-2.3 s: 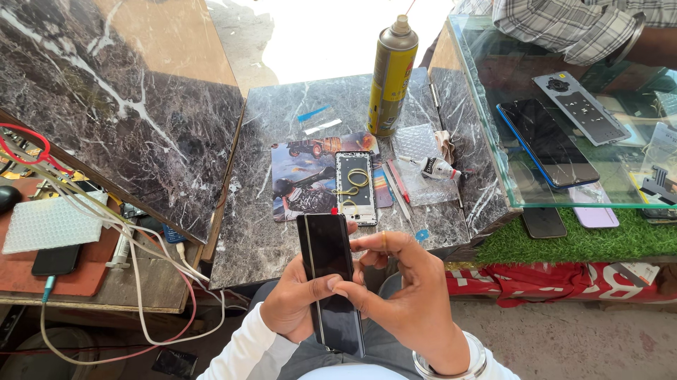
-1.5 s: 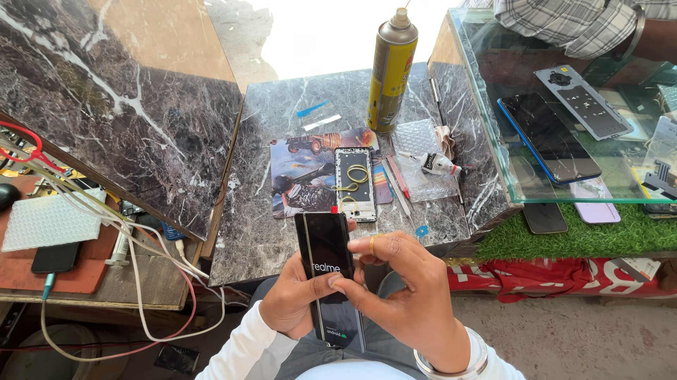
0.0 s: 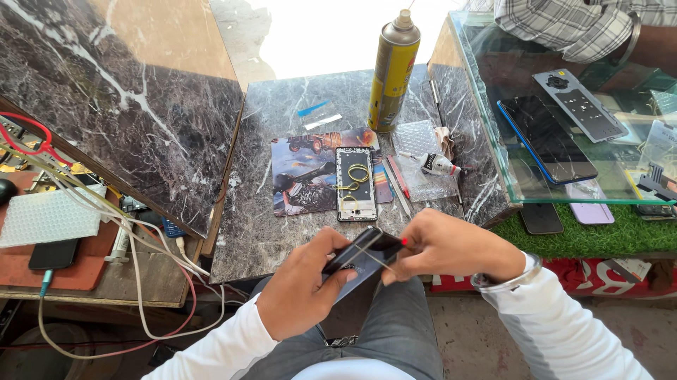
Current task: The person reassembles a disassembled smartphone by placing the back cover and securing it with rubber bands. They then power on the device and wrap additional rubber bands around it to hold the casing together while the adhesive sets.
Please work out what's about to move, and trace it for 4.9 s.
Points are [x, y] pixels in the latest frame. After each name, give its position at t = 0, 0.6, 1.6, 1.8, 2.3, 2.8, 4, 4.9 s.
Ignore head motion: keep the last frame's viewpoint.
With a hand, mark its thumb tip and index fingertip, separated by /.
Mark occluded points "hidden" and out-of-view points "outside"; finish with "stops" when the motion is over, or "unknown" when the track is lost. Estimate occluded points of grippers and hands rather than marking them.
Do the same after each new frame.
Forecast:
black realme smartphone: [358, 266] [346, 272] [355, 267] [343, 273] [330, 238] [318, 240] [298, 231] [303, 239]
yellow rubber band: [372, 258] [398, 236] [366, 259] [364, 248] [327, 191] [311, 193] [290, 184] [293, 191]
yellow rubber band: [349, 186] [349, 186] [349, 186] [349, 186] [349, 186] [349, 186] [335, 208] [334, 226]
left hand: [351, 275]/[346, 250] [348, 270]/[344, 231] [328, 290]/[359, 249] [334, 278]/[349, 232] [333, 233]/[328, 199] [285, 238]/[337, 229] [298, 252]/[313, 212] [301, 259]/[316, 228]
right hand: [391, 281]/[410, 276] [494, 210]/[492, 246] [387, 261]/[387, 257] [401, 215]/[399, 211] [348, 278]/[353, 248] [339, 280]/[340, 247] [348, 210]/[349, 210] [346, 227]/[334, 230]

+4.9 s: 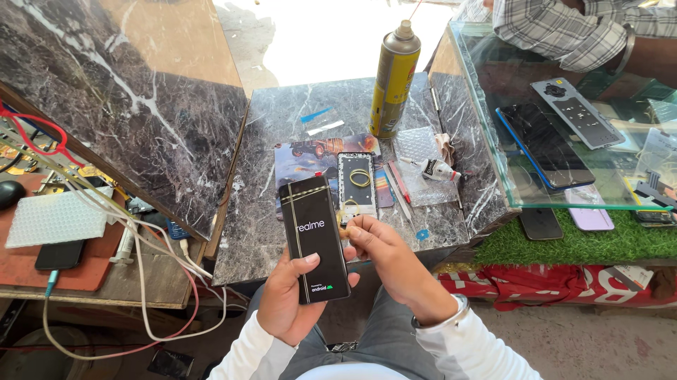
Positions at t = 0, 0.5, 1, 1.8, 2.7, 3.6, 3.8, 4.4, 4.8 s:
black realme smartphone: [314, 240] [302, 249] [332, 259] [322, 236] [283, 209] [353, 302] [346, 291] [347, 284] [340, 276]
yellow rubber band: [305, 194] [295, 201] [332, 218] [311, 196] [240, 195] hidden hidden hidden hidden
yellow rubber band: [343, 228] [374, 227] [401, 210] [342, 242] [332, 233] [368, 280] [379, 275] [365, 274] [368, 272]
left hand: [313, 259]/[326, 230] [298, 268]/[322, 235] [331, 264]/[340, 249] [317, 243]/[320, 226] [287, 232]/[282, 199] [329, 300]/[343, 283] [326, 292]/[337, 273] [320, 290]/[336, 267] [324, 282]/[330, 263]
right hand: [354, 229]/[343, 232] [463, 199]/[448, 190] [383, 245]/[380, 186] [347, 304]/[337, 267] [442, 243]/[362, 238] [402, 299]/[357, 259] [388, 281]/[367, 258] [381, 279]/[366, 261] [390, 267]/[358, 252]

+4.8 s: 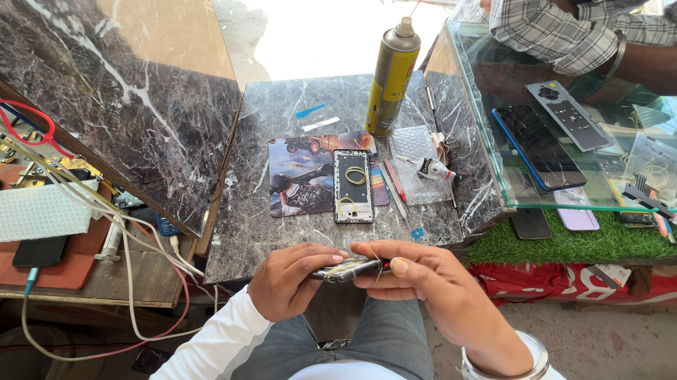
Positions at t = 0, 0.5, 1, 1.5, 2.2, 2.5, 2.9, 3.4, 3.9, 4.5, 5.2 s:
black realme smartphone: [345, 270] [346, 271] [357, 285] [344, 266] [320, 218] [316, 220] [311, 217] [313, 216] [333, 289] [286, 259] [293, 246]
yellow rubber band: hidden [356, 241] [365, 240] [340, 216] [292, 176] [286, 181] [280, 180] [287, 186] [293, 328] [285, 308] [298, 291]
yellow rubber band: [377, 266] [366, 265] [374, 278] [361, 265] [335, 209] [332, 211] [327, 208] [328, 206] [321, 276] [271, 259] [278, 247]
left hand: [328, 277]/[335, 257] [342, 279]/[350, 258] [353, 283]/[365, 263] [320, 247]/[361, 237] [269, 208]/[325, 184] [277, 210]/[325, 192] [274, 210]/[319, 189] [269, 234]/[313, 183] [254, 237]/[325, 253] [246, 241]/[303, 229] [253, 228]/[306, 210]
right hand: [396, 261]/[363, 247] [396, 214]/[386, 240] [382, 200]/[376, 220] [415, 187]/[400, 200] [366, 270]/[377, 255] [367, 264]/[374, 254] [364, 258]/[371, 247] [354, 257]/[372, 225] [373, 250]/[363, 201] [371, 189]/[368, 183] [358, 174]/[362, 173]

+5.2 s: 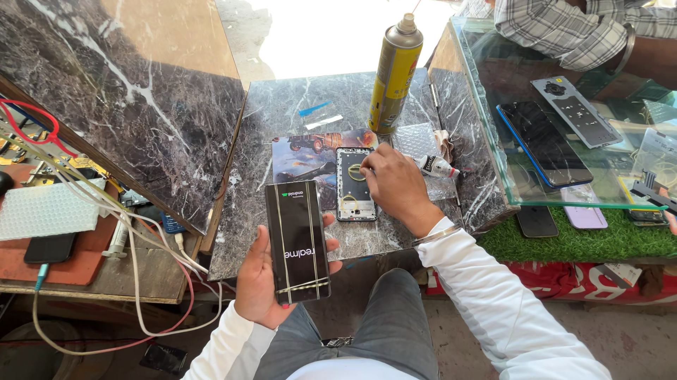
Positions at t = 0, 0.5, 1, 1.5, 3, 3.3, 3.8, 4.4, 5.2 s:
black realme smartphone: [297, 242] [306, 233] [312, 243] [336, 279] [335, 228] [327, 227] [316, 230] [316, 233] [321, 236]
yellow rubber band: [303, 286] [312, 280] [312, 292] [318, 315] [333, 279] [330, 277] [317, 279] [316, 280] [316, 284]
yellow rubber band: [282, 243] [290, 234] [295, 241] hidden [318, 225] [310, 224] [299, 227] [302, 231] [307, 234]
yellow rubber band: [359, 171] [347, 205] [362, 233] [350, 238] [365, 225] [355, 223] [325, 228] [317, 236] [320, 238]
left hand: [258, 224]/[310, 207] [289, 239]/[328, 207] [295, 249]/[334, 234] [334, 279]/[347, 253] [324, 234]/[336, 197] [320, 238]/[330, 197] [293, 231]/[318, 194] [285, 232]/[312, 199] [292, 232]/[322, 203]
right hand: [363, 171]/[367, 170] [360, 202]/[354, 207] [384, 223]/[368, 230] [394, 250]/[347, 222] [440, 192]/[427, 224] [430, 191]/[423, 218] [361, 236]/[359, 227] [356, 243]/[353, 232] [357, 243]/[358, 233]

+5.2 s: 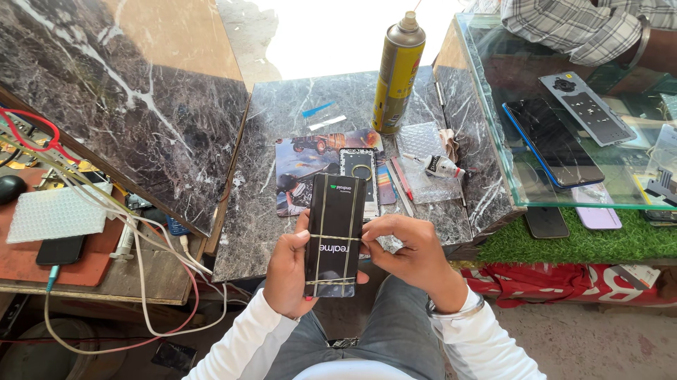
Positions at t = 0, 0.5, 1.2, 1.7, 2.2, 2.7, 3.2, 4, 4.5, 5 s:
black realme smartphone: [334, 235] [302, 235] [310, 237] [316, 257] [328, 277] [350, 287] [342, 287] [326, 283] [325, 278] [305, 255]
yellow rubber band: [330, 282] [305, 281] [314, 284] [303, 307] [305, 321] hidden hidden [312, 336] [315, 328] [330, 301]
yellow rubber band: [320, 233] [286, 235] [293, 237] [301, 252] [314, 268] hidden hidden [311, 277] [309, 273] [292, 265]
yellow rubber band: [334, 237] [302, 237] [313, 240] [319, 261] [329, 279] hidden hidden [326, 285] [324, 278] [310, 260]
yellow rubber band: [362, 173] [362, 173] [349, 199] [378, 230] [331, 257] [399, 285] [372, 272] [335, 253] [328, 248] [289, 237]
left hand: [306, 231]/[335, 204] [261, 216]/[319, 202] [284, 221]/[330, 200] [295, 235]/[339, 239] [319, 246]/[356, 249] [328, 309]/[355, 276] [341, 301]/[343, 283] [296, 244]/[355, 260] [293, 240]/[353, 251] [264, 260]/[295, 224]
right hand: [369, 242]/[371, 232] [376, 185]/[376, 180] [361, 199]/[357, 203] [438, 203]/[415, 201] [397, 302]/[371, 283] [449, 259]/[387, 240] [357, 308]/[338, 275] [369, 273]/[371, 256] [366, 264]/[369, 249] [338, 280]/[346, 253]

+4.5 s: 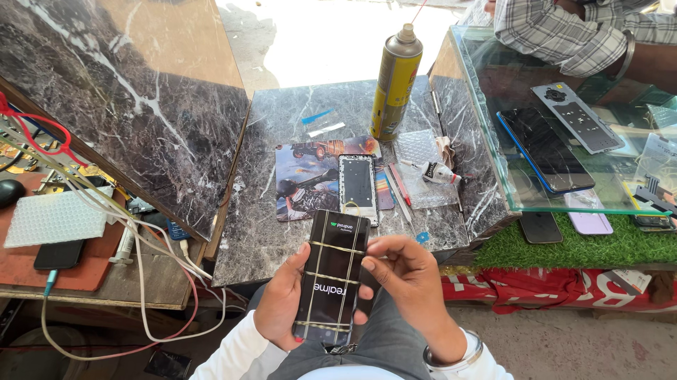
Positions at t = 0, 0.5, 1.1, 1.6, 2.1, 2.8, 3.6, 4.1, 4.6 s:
black realme smartphone: [332, 278] [312, 257] [364, 297] [321, 198] [300, 191] [293, 182] [266, 167] [245, 171] [242, 170]
yellow rubber band: [323, 325] [336, 300] [328, 220] [322, 160] [296, 155] [288, 145] [258, 126] [239, 127] [236, 127]
yellow rubber band: [316, 273] [301, 265] [320, 227] [335, 198] [313, 188] [304, 180] [280, 164] [262, 169] [257, 168]
yellow rubber band: [331, 278] [318, 261] [366, 297] [321, 200] [301, 193] [293, 184] [266, 168] [249, 170] [245, 170]
yellow rubber band: [337, 248] [301, 238] [347, 320] [320, 224] [303, 217] [298, 207] [271, 195] [250, 199] [246, 198]
left hand: [301, 241]/[358, 252] [275, 260]/[303, 227] [314, 275]/[357, 274] [289, 187]/[336, 183] [262, 183]/[312, 177] [269, 176]/[297, 168] [223, 161]/[277, 152] [219, 163]/[257, 155] [222, 164]/[251, 155]
right hand: [370, 264]/[373, 251] [344, 280]/[350, 255] [382, 283]/[361, 238] [443, 274]/[429, 253] [492, 301]/[484, 301] [466, 242]/[474, 240] [473, 276]/[474, 281] [320, 193]/[325, 184] [322, 182]/[325, 171]

